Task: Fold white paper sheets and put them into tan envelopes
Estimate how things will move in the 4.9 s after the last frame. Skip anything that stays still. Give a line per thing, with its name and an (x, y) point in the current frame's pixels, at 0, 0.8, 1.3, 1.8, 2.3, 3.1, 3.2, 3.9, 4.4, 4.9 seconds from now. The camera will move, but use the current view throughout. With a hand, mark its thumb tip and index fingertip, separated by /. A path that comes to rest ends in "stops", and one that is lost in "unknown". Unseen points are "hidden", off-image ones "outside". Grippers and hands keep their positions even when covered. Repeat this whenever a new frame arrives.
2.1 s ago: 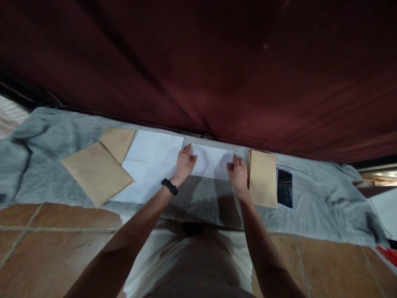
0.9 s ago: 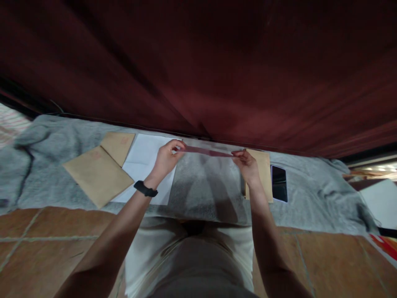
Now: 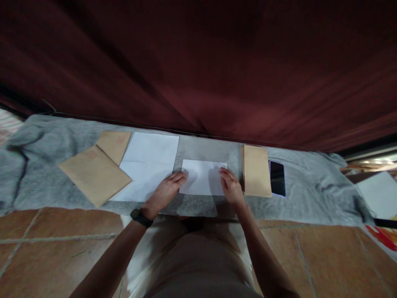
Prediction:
left hand: (176, 185)/(189, 181) (201, 178)/(199, 163) (198, 177)/(196, 163) (197, 177)/(192, 163) (203, 167)/(204, 160) (191, 166)/(186, 167) (191, 171)/(187, 172) (189, 177)/(189, 171) (202, 178)/(199, 164) (199, 198)/(202, 183)
right hand: (223, 179)/(218, 173) (211, 178)/(212, 167) (205, 175)/(206, 165) (217, 177)/(222, 167) (217, 177)/(223, 166) (222, 173)/(227, 160) (218, 175)/(222, 162) (204, 185)/(206, 173) (206, 187)/(209, 174) (213, 191)/(216, 178)

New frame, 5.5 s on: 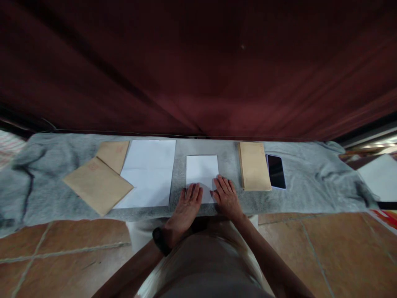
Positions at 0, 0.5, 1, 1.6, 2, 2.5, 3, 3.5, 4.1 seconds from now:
left hand: (194, 202)/(202, 191) (192, 201)/(195, 198) (187, 188)/(188, 189) (188, 178)/(188, 180) (189, 174)/(187, 172) (189, 173)/(188, 170) stops
right hand: (214, 193)/(214, 181) (219, 203)/(212, 196) (219, 190)/(218, 193) (217, 178)/(218, 181) (217, 175)/(219, 178) (217, 172)/(219, 175) (217, 169)/(220, 172) (218, 170)/(221, 170) (203, 180)/(205, 169)

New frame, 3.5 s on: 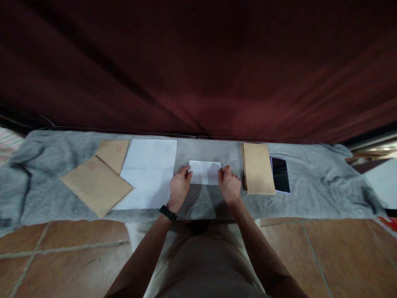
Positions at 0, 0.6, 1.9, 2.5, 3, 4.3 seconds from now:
left hand: (190, 173)/(190, 169) (190, 173)/(190, 168) (204, 193)/(207, 179) (201, 175)/(198, 162) (203, 176)/(198, 162) (202, 180)/(200, 167)
right hand: (220, 172)/(223, 171) (205, 182)/(207, 171) (205, 176)/(206, 165) (208, 176)/(213, 165) (209, 176)/(213, 165) (211, 186)/(217, 173)

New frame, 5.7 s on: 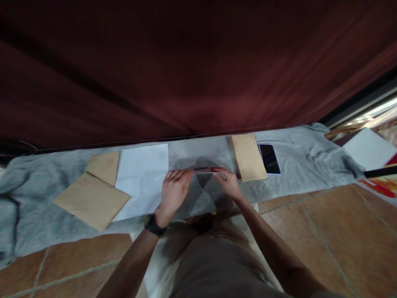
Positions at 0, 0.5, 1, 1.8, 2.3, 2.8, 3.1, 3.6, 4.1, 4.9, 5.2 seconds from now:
left hand: (190, 177)/(193, 175) (190, 177)/(187, 172) (191, 175)/(188, 169) (199, 177)/(198, 168) (201, 178)/(197, 166) (199, 179)/(195, 167) (199, 180)/(194, 167) (200, 195)/(196, 181) (200, 197)/(196, 185) (199, 197)/(195, 183) (199, 194)/(197, 181)
right hand: (214, 174)/(210, 171) (214, 166)/(212, 170) (210, 172)/(209, 160) (202, 180)/(199, 169) (204, 178)/(202, 167) (211, 177)/(212, 166) (205, 176)/(204, 166) (203, 177)/(201, 166) (191, 183)/(186, 174) (208, 176)/(209, 165) (210, 177)/(212, 166)

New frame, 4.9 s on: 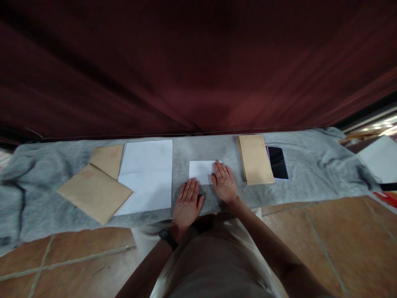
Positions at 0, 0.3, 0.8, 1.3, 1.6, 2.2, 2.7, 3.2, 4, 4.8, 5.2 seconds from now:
folded white paper sheet: (205, 172) (205, 172) (205, 172) (206, 172) (206, 171) (206, 171) (206, 172) (207, 172) (206, 173) (206, 181) (206, 181)
left hand: (202, 197)/(199, 183) (203, 195)/(201, 181) (205, 200)/(199, 184) (210, 177)/(208, 165) (207, 177)/(203, 164) (206, 182)/(204, 169) (204, 194)/(203, 180) (197, 168)/(198, 159) (194, 183)/(197, 183) (194, 203)/(202, 195) (199, 209)/(202, 199)
right hand: (212, 176)/(214, 165) (215, 178)/(217, 166) (215, 178)/(217, 165) (215, 178)/(218, 166) (215, 178)/(218, 165) (212, 192)/(209, 181) (215, 193)/(212, 181) (219, 170)/(217, 161) (226, 178)/(220, 177) (207, 195)/(197, 188) (198, 190)/(188, 186)

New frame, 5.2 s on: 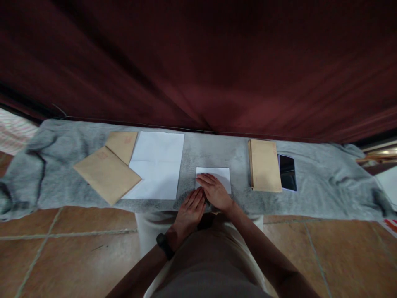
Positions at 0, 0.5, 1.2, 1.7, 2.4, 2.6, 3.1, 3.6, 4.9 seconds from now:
left hand: (203, 206)/(207, 196) (205, 203)/(209, 192) (219, 198)/(223, 186) (227, 192)/(231, 180) (218, 210)/(219, 191) (215, 208)/(216, 191) (214, 208)/(215, 190) (209, 210)/(210, 191) (210, 190)/(213, 177)
right hand: (204, 187)/(194, 181) (216, 181)/(212, 172) (224, 202)/(223, 188) (227, 204)/(225, 191) (221, 202)/(218, 189) (221, 198)/(218, 185) (222, 191)/(220, 179) (221, 200)/(218, 187) (218, 186)/(216, 175)

